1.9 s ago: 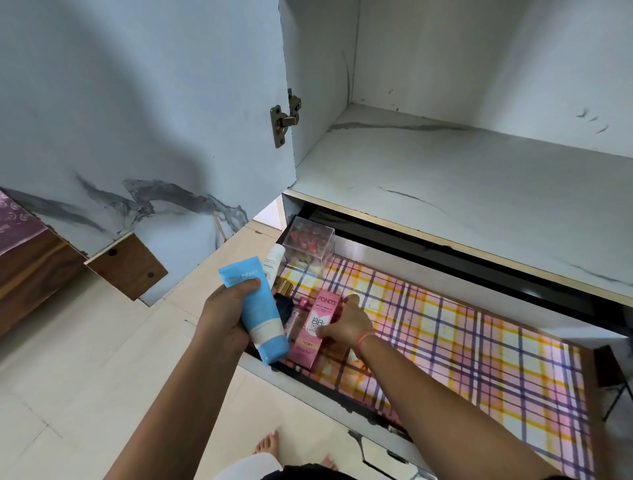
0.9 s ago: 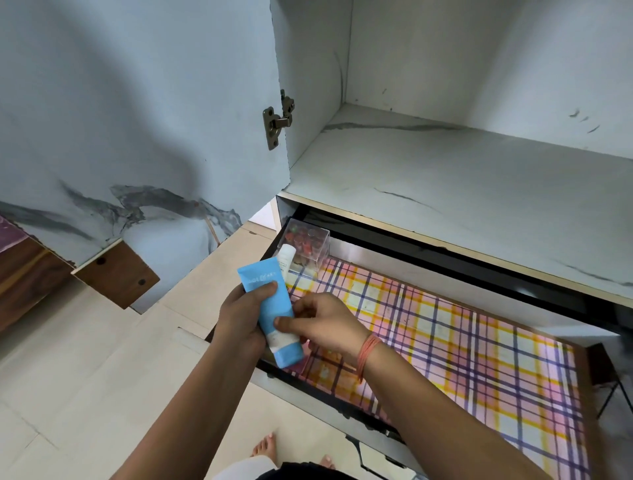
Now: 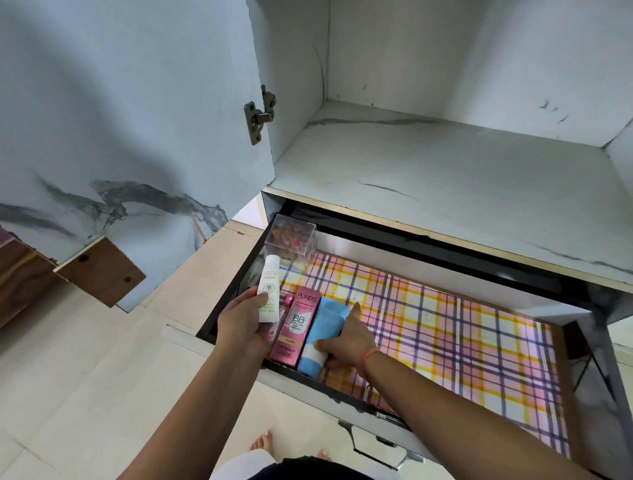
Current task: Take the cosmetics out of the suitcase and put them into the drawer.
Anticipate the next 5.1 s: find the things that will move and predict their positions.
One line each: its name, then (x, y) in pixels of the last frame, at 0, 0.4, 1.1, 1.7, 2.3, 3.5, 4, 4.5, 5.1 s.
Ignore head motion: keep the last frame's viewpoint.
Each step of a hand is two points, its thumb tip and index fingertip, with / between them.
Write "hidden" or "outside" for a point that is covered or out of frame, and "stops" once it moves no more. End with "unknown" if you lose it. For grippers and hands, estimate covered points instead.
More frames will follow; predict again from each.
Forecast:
white tube with green print: (269, 289) (285, 298) (332, 321) (377, 346) (343, 360) (347, 354) hidden hidden hidden
left hand: (269, 298)/(268, 289) (284, 308)/(283, 299) (318, 320)/(327, 311) (318, 333)/(330, 319) (309, 360)/(329, 314) (323, 302)/(322, 300) (199, 328)/(201, 318) unknown
right hand: (312, 345)/(355, 302) (317, 324)/(352, 292) (339, 325)/(333, 299) (378, 351)/(389, 335) (336, 365)/(341, 334) (341, 306)/(341, 309) (238, 326)/(232, 333) unknown

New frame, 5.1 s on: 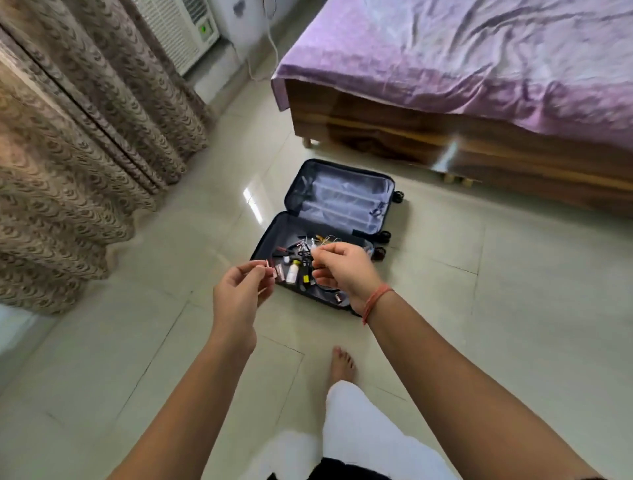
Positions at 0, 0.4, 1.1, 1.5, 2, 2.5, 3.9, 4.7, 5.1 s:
small pale pink tube: (280, 272) (280, 272) (275, 267) (278, 260) (293, 264) (292, 271) (287, 242) (284, 247) (270, 263)
small white and blue tube: hidden hidden (322, 284) (322, 284) (318, 281) (316, 290) (295, 243) (290, 248) (272, 259)
small golden yellow tube: (322, 239) (322, 239) (322, 239) (322, 239) (322, 239) (322, 239) (322, 239) (293, 243) (278, 258)
black headphones: (355, 274) (355, 274) (355, 274) (355, 274) (355, 274) (350, 264) (338, 261) stops
white charger with coiled cable: (308, 244) (308, 244) (308, 244) (308, 244) (308, 244) (308, 244) (299, 244) (281, 246) (281, 246)
left hand: (263, 269)/(267, 266) (244, 228)/(247, 225) (271, 261)/(273, 263) (271, 265)/(273, 264) (294, 263)/(296, 262) (293, 270)/(295, 268) (291, 241)/(292, 238) (288, 241)/(293, 239) (275, 254)/(274, 252)
right hand: (314, 254)/(314, 258) (273, 223)/(272, 221) (280, 271)/(280, 271) (276, 269)/(276, 267) (314, 285)/(310, 285) (320, 296)/(316, 287) (310, 244)/(307, 245) (291, 244)/(285, 239) (288, 265)/(287, 264)

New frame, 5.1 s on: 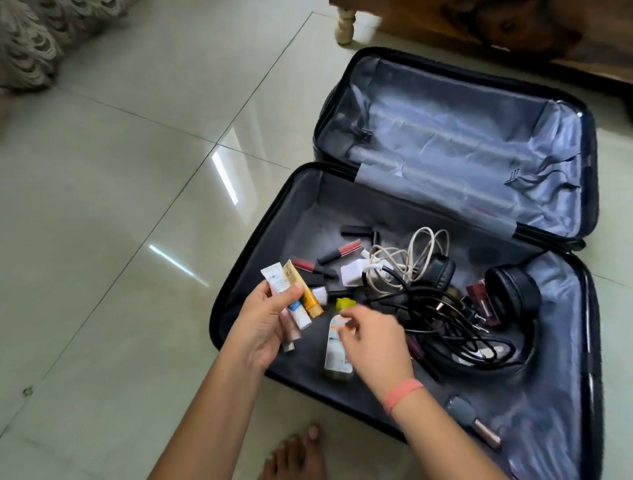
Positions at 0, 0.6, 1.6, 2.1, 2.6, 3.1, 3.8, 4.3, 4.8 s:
small pale pink tube: (289, 325) (281, 342) hidden hidden hidden hidden hidden hidden hidden
small white and blue tube: (287, 295) (281, 313) hidden hidden hidden hidden hidden hidden hidden
small golden yellow tube: (303, 289) (294, 306) hidden hidden hidden hidden hidden hidden hidden
clear bottle with yellow cap: (339, 342) (337, 327) hidden hidden hidden hidden hidden hidden hidden
left hand: (305, 285)/(301, 280) (288, 296)/(293, 289) unknown
right hand: (344, 323)/(335, 314) (317, 358)/(334, 327) unknown

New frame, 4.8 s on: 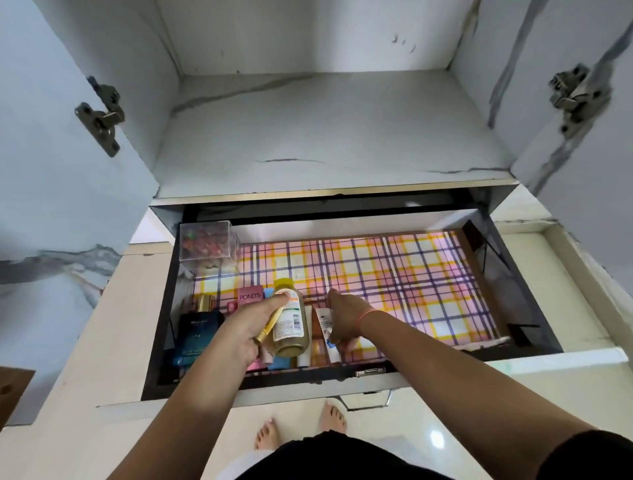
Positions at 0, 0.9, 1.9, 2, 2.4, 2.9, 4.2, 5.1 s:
small pale pink tube: hidden (296, 331) (349, 300) (347, 317) (341, 337) (341, 341) (353, 340) (353, 340)
small golden yellow tube: (269, 325) (279, 306) (278, 300) (276, 302) (279, 307) (280, 309) (362, 317) (369, 337)
clear bottle with yellow cap: (289, 319) (301, 287) (298, 288) (294, 291) (296, 297) (298, 299) (308, 299) (330, 312)
left hand: (292, 299)/(290, 309) (289, 280)/(305, 284) (306, 272)/(309, 271) (303, 271)/(305, 275) (306, 276)/(304, 281) (307, 281)/(305, 285) (309, 306)/(318, 280) (328, 323)/(310, 288)
right hand: (331, 345)/(330, 304) (301, 293)/(305, 276) (354, 299)/(356, 302) (356, 322)/(357, 324) (348, 330)/(351, 315) (339, 347)/(344, 304) (367, 313)/(365, 314) (358, 299)/(358, 292)

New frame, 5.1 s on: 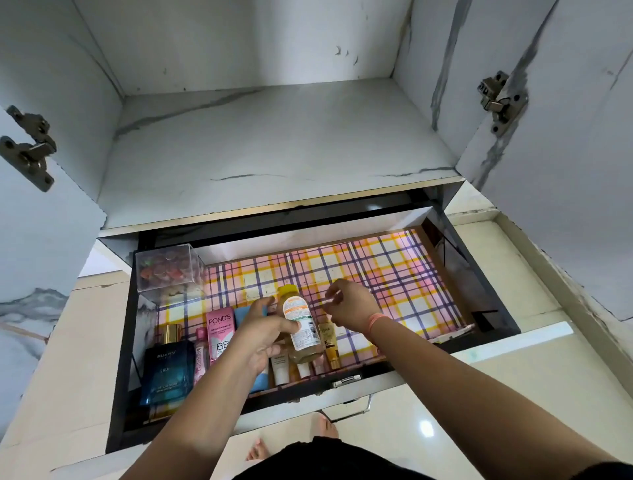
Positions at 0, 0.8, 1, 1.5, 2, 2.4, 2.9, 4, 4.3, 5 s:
clear bottle with yellow cap: (300, 324) (339, 308) (363, 323) (358, 329) (356, 331) (372, 331) (372, 331) hidden hidden hidden
left hand: (300, 333)/(279, 300) (317, 312)/(332, 298) (315, 308)/(316, 289) (315, 310)/(314, 296) (319, 301)/(315, 290) (292, 281)/(295, 272) (93, 409)/(89, 399) unknown
right hand: (327, 304)/(327, 296) (329, 304)/(333, 291) (343, 315)/(364, 299) (341, 333)/(355, 306) (338, 310)/(353, 289) (305, 272)/(310, 269) (140, 392)/(139, 393) unknown

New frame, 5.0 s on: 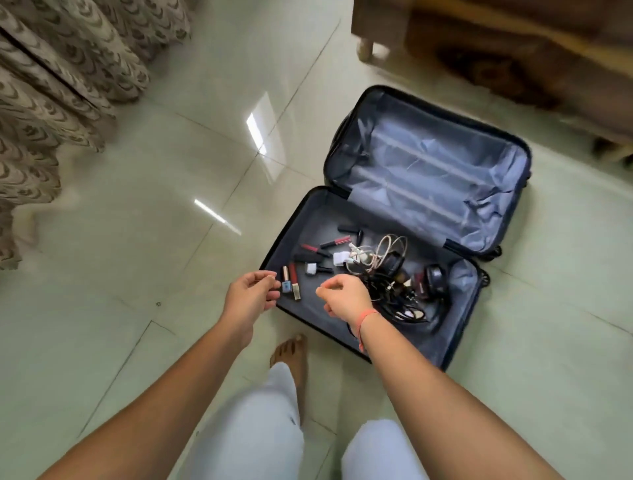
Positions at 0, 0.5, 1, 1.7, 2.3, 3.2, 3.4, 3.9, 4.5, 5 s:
red lipstick with gold cap: (295, 281) (296, 281) (305, 275) (339, 278) (343, 287) (357, 289) (359, 288) (366, 283) (375, 287) (376, 285)
nude lipstick with gold cap: hidden hidden hidden (368, 287) (368, 287) (368, 287) (383, 302) (378, 290) (388, 294) (388, 294)
pink lipstick with black cap: hidden hidden hidden (410, 290) (410, 290) (410, 290) (410, 290) (410, 290) (415, 280) (375, 285)
black headphones: (417, 284) (417, 284) (417, 284) (370, 269) (375, 279) (380, 306) stops
black power adapter with cable and yellow label: (378, 295) (378, 295) (346, 286) (314, 282) stops
left hand: (272, 278)/(277, 276) (276, 273)/(278, 271) (308, 273)/(311, 272) (342, 274)/(346, 270) (346, 285)/(349, 281) (360, 287)/(364, 285) (364, 286)/(367, 284) (377, 278)/(381, 278) (384, 278)/(391, 286) (391, 290)/(389, 286)
right hand: (315, 293)/(318, 292) (300, 294)/(299, 281) (330, 281)/(332, 273) (371, 290)/(368, 280) (377, 315)/(394, 295) (384, 293)/(385, 284) (384, 298)/(393, 294) (394, 281)/(386, 292) (402, 286)/(404, 281) (379, 298)/(385, 293)

